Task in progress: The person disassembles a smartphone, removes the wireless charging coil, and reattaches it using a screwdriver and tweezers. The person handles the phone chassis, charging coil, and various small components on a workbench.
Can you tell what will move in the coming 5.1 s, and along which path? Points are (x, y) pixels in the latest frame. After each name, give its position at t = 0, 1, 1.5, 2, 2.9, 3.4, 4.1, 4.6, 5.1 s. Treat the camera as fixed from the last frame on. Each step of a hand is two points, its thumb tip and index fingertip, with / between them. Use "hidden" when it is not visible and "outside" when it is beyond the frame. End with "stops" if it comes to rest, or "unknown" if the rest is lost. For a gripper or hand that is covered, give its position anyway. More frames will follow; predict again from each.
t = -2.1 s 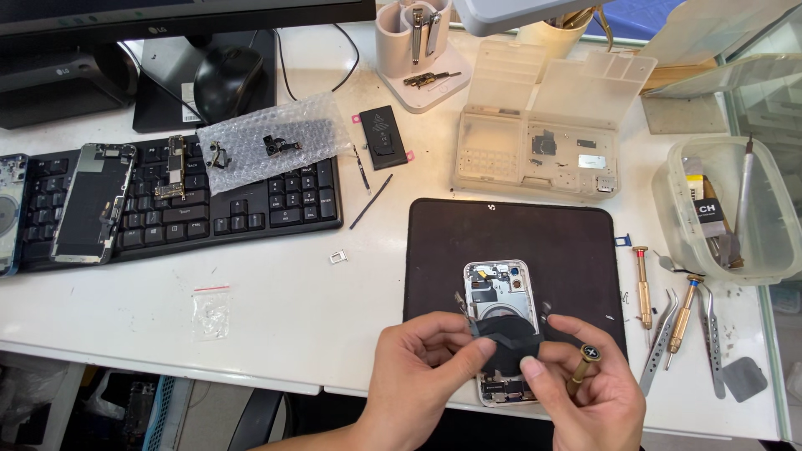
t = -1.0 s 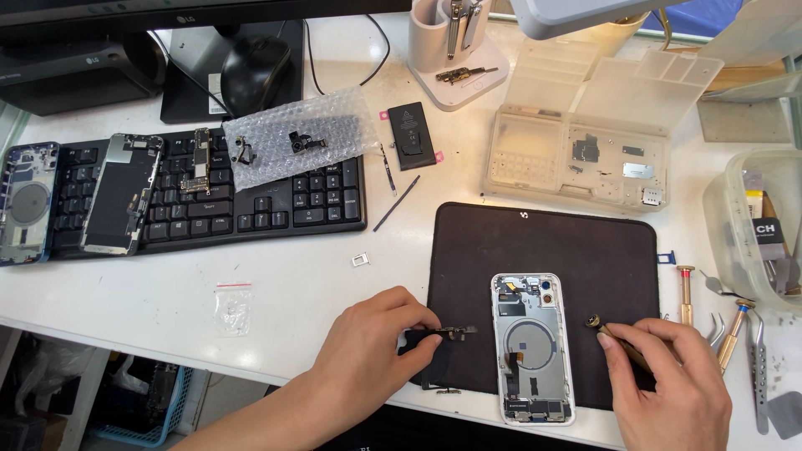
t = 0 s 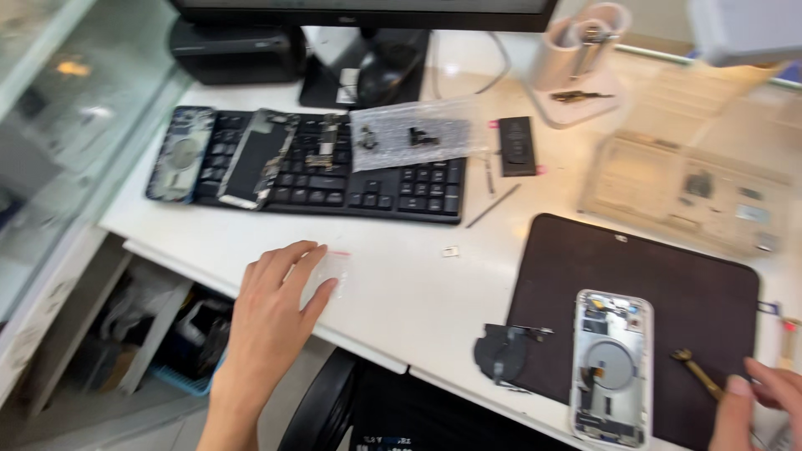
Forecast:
silver SIM tray: (450, 252) (450, 252) (450, 252) (450, 252) (453, 248) (446, 242) (437, 231) stops
left hand: (333, 285)/(322, 251) (522, 313)/(532, 290) (461, 313)/(470, 290) (428, 264)/(428, 244) (459, 254)/(452, 248) (446, 247)/(445, 229) (574, 333)/(572, 313) (586, 351)/(583, 326) (538, 339)/(535, 302)
right hand: (724, 380)/(736, 371) outside outside (775, 418)/(792, 401) (759, 377)/(760, 371) (771, 382)/(769, 374) (670, 388)/(665, 366) (592, 352)/(577, 352) (622, 337)/(616, 326)

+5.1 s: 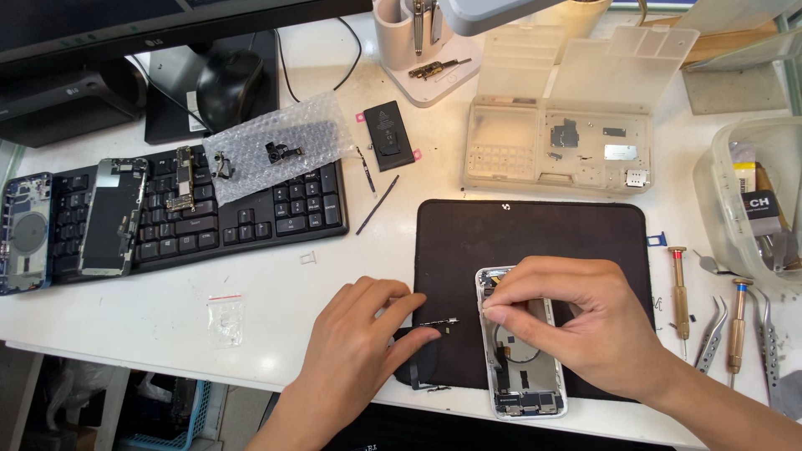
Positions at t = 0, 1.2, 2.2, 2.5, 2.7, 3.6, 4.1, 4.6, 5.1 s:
black wireless charging coil: (420, 355) (434, 343) (422, 354) (425, 354) (427, 356) stops
left hand: (432, 337)/(420, 300) (461, 352)/(451, 327) (453, 351)/(449, 338) (452, 346)/(446, 330) (455, 343)/(445, 330) (453, 341)/(449, 327) (452, 343)/(450, 324) (454, 341)/(448, 329) (460, 349)/(453, 337)
right hand: (500, 316)/(493, 306) (494, 311)/(488, 297) (476, 350)/(467, 333) (467, 351)/(463, 335) (466, 349)/(467, 333) (465, 349)/(473, 333) (469, 350)/(471, 331) (474, 349)/(469, 332) (476, 353)/(471, 337)

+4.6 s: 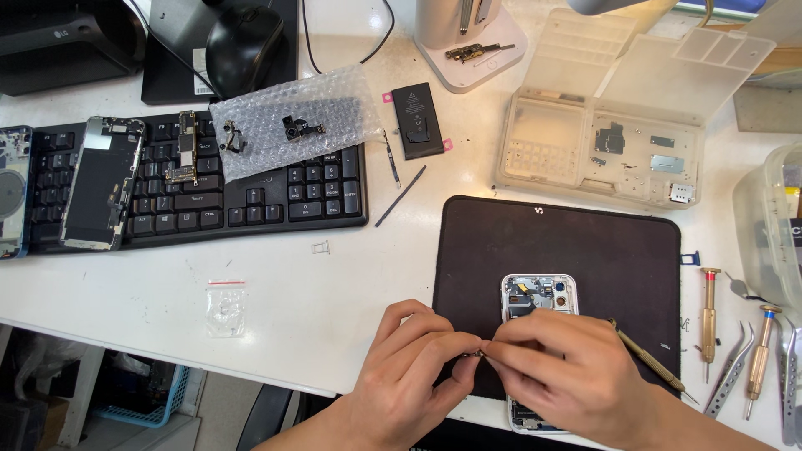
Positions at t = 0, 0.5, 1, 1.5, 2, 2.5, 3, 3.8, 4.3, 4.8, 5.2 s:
black wireless charging coil: (449, 370) (450, 372) (442, 365) (441, 365) (442, 366) (440, 350) (442, 355) (433, 366) (434, 356) (440, 366) (434, 364)
left hand: (474, 353)/(473, 342) (480, 362)/(478, 351) (469, 360)/(470, 333) (469, 359)/(470, 333) (469, 357)/(472, 330) (460, 354)/(459, 305) (442, 350)/(443, 330) (433, 368)/(424, 332) (414, 379)/(400, 344) (397, 419)/(414, 386) (405, 417)/(411, 398)
right hand: (494, 362)/(493, 345) (496, 367)/(493, 350) (492, 366)/(492, 344) (491, 359)/(490, 347) (491, 361)/(490, 346) (487, 342)/(489, 325) (500, 333)/(497, 313) (553, 320)/(554, 305) (547, 329)/(547, 312) (481, 416)/(480, 395) (451, 408)/(459, 397)

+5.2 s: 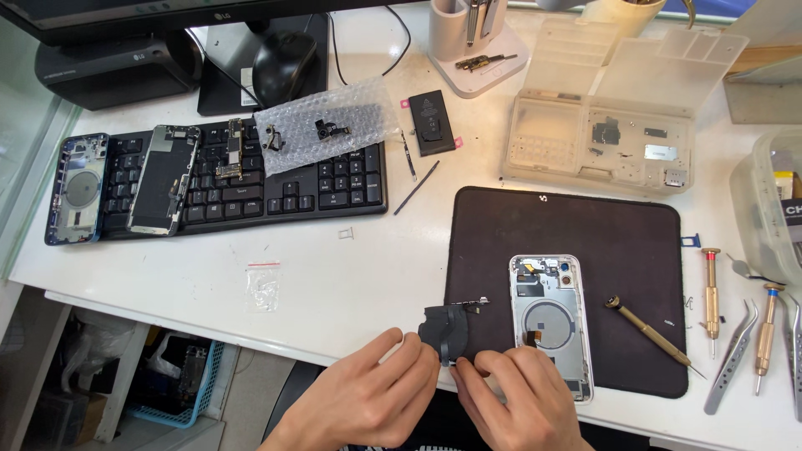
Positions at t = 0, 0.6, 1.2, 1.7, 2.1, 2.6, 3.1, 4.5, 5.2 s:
black wireless charging coil: (444, 332) (449, 333) (452, 337) (472, 375) (518, 392) (584, 346) (572, 328) (551, 327) (554, 330)
left hand: (416, 378)/(422, 360) (441, 371)/(437, 350) (438, 362)/(442, 347) (451, 416)/(458, 396) (446, 428)/(482, 411) (543, 389)/(540, 363) (521, 355)/(519, 313) (532, 375)/(533, 343) (531, 373)/(526, 318)
right hand: (460, 376)/(466, 363) (469, 373)/(475, 361) (477, 365)/(484, 355) (527, 381)/(514, 354) (546, 388)/(542, 375) (600, 338)/(600, 333) (576, 309)/(568, 301) (548, 319)/(542, 304) (549, 325)/(544, 304)

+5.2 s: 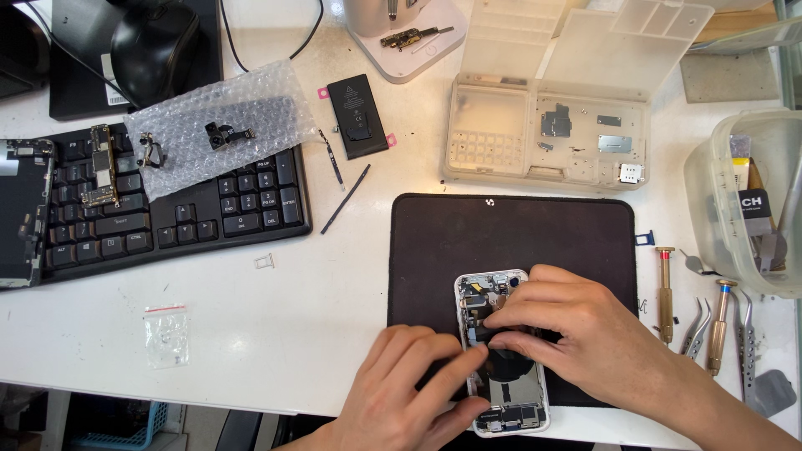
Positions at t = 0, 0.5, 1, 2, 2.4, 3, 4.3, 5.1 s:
left hand: (483, 409)/(475, 350) (484, 392)/(460, 330) (481, 388)/(460, 327) (475, 368)/(460, 323) (477, 362)/(465, 320) (465, 365)/(460, 327) (464, 366)/(460, 310) (545, 421)/(480, 328)
right hand: (499, 351)/(493, 326) (497, 350)/(489, 324) (497, 347)/(489, 326) (504, 345)/(500, 328) (504, 334)/(500, 313) (488, 315)/(480, 293) (477, 309)/(480, 291) (528, 289)/(518, 261)

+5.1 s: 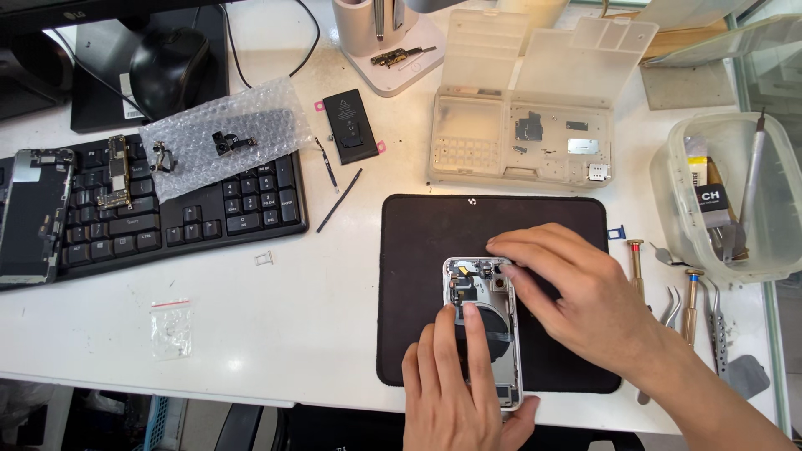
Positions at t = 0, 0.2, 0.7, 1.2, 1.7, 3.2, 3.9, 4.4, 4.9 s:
black wireless charging coil: (491, 335) (467, 337) (427, 337) (421, 334) hidden (476, 332) (430, 340) (439, 337) (450, 332)
white phone chassis: (482, 333) (470, 333) (435, 339) (427, 339) (434, 339) (447, 335) (438, 343) (444, 341) (458, 334)
left hand: (529, 402)/(465, 312) (453, 403)/(445, 301) (411, 388)/(427, 301) (386, 367)/(391, 338) (455, 342)/(465, 315) (474, 325)/(479, 307) (401, 357)/(395, 332) (393, 376)/(411, 337) (436, 382)/(434, 297)
right hand: (506, 273)/(496, 247) (510, 292)/(498, 256) (499, 325)/(493, 293) (489, 342)/(480, 315) (510, 313)/(505, 292) (508, 328)/(503, 308) (496, 350)/(482, 321) (532, 328)/(524, 301) (703, 360)/(726, 350)

